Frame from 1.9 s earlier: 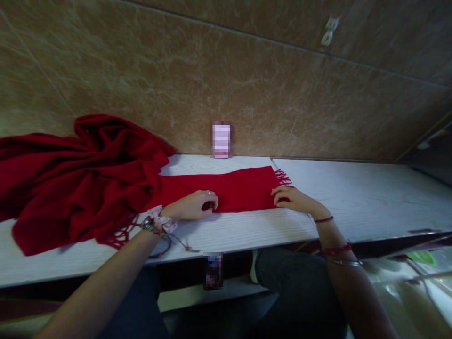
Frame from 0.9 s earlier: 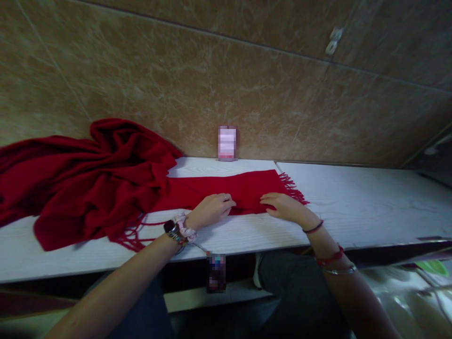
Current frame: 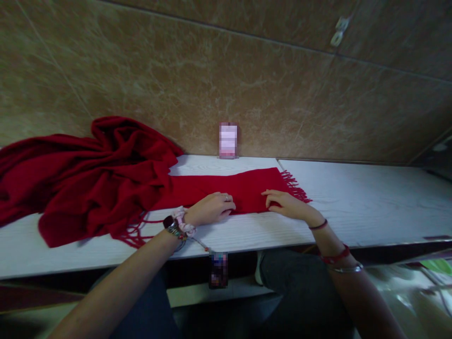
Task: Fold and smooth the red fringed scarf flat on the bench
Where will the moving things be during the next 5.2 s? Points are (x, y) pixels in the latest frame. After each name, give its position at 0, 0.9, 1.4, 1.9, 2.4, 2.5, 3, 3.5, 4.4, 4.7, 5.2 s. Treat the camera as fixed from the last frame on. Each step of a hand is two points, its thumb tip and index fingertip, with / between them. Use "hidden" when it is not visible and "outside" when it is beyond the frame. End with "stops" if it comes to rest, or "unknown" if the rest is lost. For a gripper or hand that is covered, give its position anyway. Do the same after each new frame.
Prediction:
red fringed scarf: (184, 190) (182, 191) (181, 190) (181, 190) (184, 191) (187, 190) (201, 187) (206, 190) (201, 193) stops
left hand: (232, 211)/(234, 211) (235, 210)/(242, 207) (227, 204)/(229, 191) (227, 204)/(230, 191) (228, 204)/(230, 192) (227, 204)/(229, 192) (221, 201)/(227, 186) (195, 192)/(196, 175) (80, 166)/(65, 157) (142, 187)/(136, 170) (181, 211)/(202, 199)
right hand: (269, 206)/(267, 210) (277, 193)/(271, 183) (251, 184)/(250, 176) (260, 180)/(260, 170) (266, 189)/(263, 180) (270, 188)/(267, 179) (290, 186)/(286, 178) (239, 205)/(231, 195) (238, 204)/(233, 189) (240, 202)/(233, 188) (258, 207)/(247, 200)

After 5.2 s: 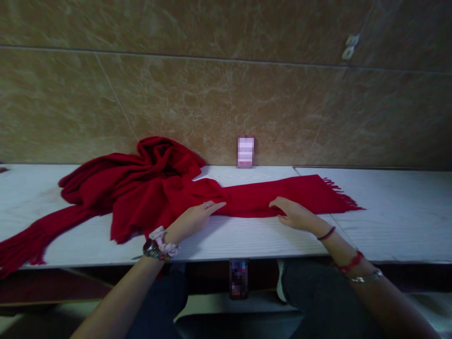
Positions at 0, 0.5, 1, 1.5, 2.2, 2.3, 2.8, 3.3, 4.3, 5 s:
red fringed scarf: (226, 200) (226, 203) (223, 207) (226, 208) (223, 207) (224, 208) (224, 207) (221, 208) stops
left hand: (207, 216)/(225, 205) (223, 217)/(229, 214) (218, 203)/(233, 198) (225, 203)/(227, 204) (227, 220)/(229, 221) (224, 227)/(226, 230) (239, 233)/(246, 224) (241, 219)/(248, 214) (242, 217)/(244, 204) (245, 215)/(241, 199)
right hand: (278, 214)/(267, 207) (275, 211)/(271, 212) (272, 208)/(267, 209) (275, 214)/(270, 216) (278, 212)/(275, 214) (278, 218)/(276, 222) (273, 218)/(267, 214) (265, 222)/(256, 211) (286, 208)/(280, 199) (262, 206)/(262, 192)

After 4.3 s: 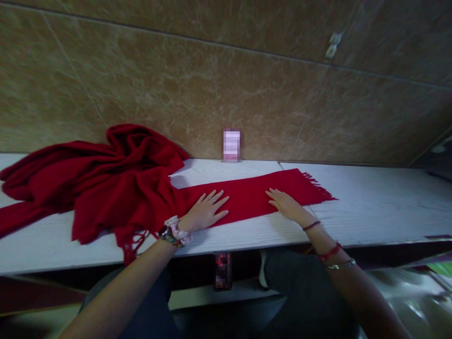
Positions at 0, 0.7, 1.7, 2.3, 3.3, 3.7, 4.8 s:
right hand: (270, 202)/(264, 193) (246, 200)/(246, 186) (236, 199)/(237, 186) (235, 202)/(235, 187) (256, 201)/(254, 190) (244, 208)/(243, 194) (251, 204)/(250, 191)

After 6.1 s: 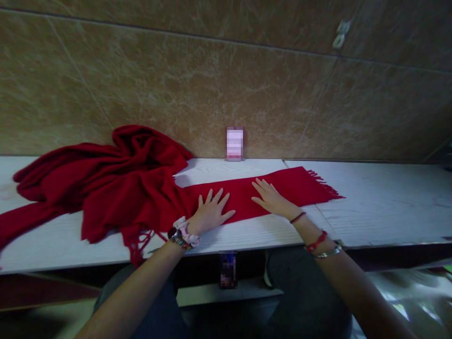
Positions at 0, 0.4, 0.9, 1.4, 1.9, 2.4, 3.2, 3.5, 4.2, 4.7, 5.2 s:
right hand: (252, 199)/(251, 184) (242, 209)/(239, 194) (255, 198)/(254, 185) (250, 205)/(246, 192) (245, 194)/(243, 180) (250, 187)/(249, 178) (249, 189)/(251, 179) (247, 190)/(248, 178) (240, 199)/(237, 186) (257, 185)/(259, 177) (238, 207)/(235, 194)

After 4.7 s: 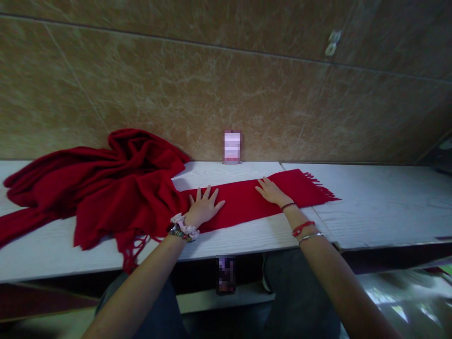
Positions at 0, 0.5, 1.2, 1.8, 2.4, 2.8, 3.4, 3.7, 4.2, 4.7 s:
right hand: (255, 188)/(257, 180) (236, 211)/(233, 197) (250, 198)/(248, 187) (285, 179)/(285, 173) (287, 179)/(285, 175) (278, 180)/(278, 171) unknown

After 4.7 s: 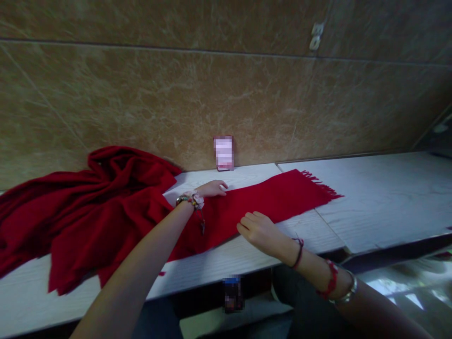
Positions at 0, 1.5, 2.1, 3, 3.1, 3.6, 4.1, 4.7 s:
red fringed scarf: (206, 223) (228, 218) (204, 222) (210, 218) (211, 217) (206, 209) (203, 214) (203, 216)
left hand: (226, 195)/(228, 191) (282, 182)/(283, 172) (244, 185)/(240, 183) (252, 175)/(253, 177) (252, 181)/(252, 182) (255, 200)/(255, 186) (235, 223)/(235, 206) (193, 224)/(201, 206)
right hand: (241, 229)/(241, 232) (321, 200)/(306, 192) (275, 207)/(268, 204) (286, 207)/(275, 197) (286, 210)/(275, 201) (284, 209)/(271, 200) (267, 205)/(256, 198) (253, 218)/(242, 207)

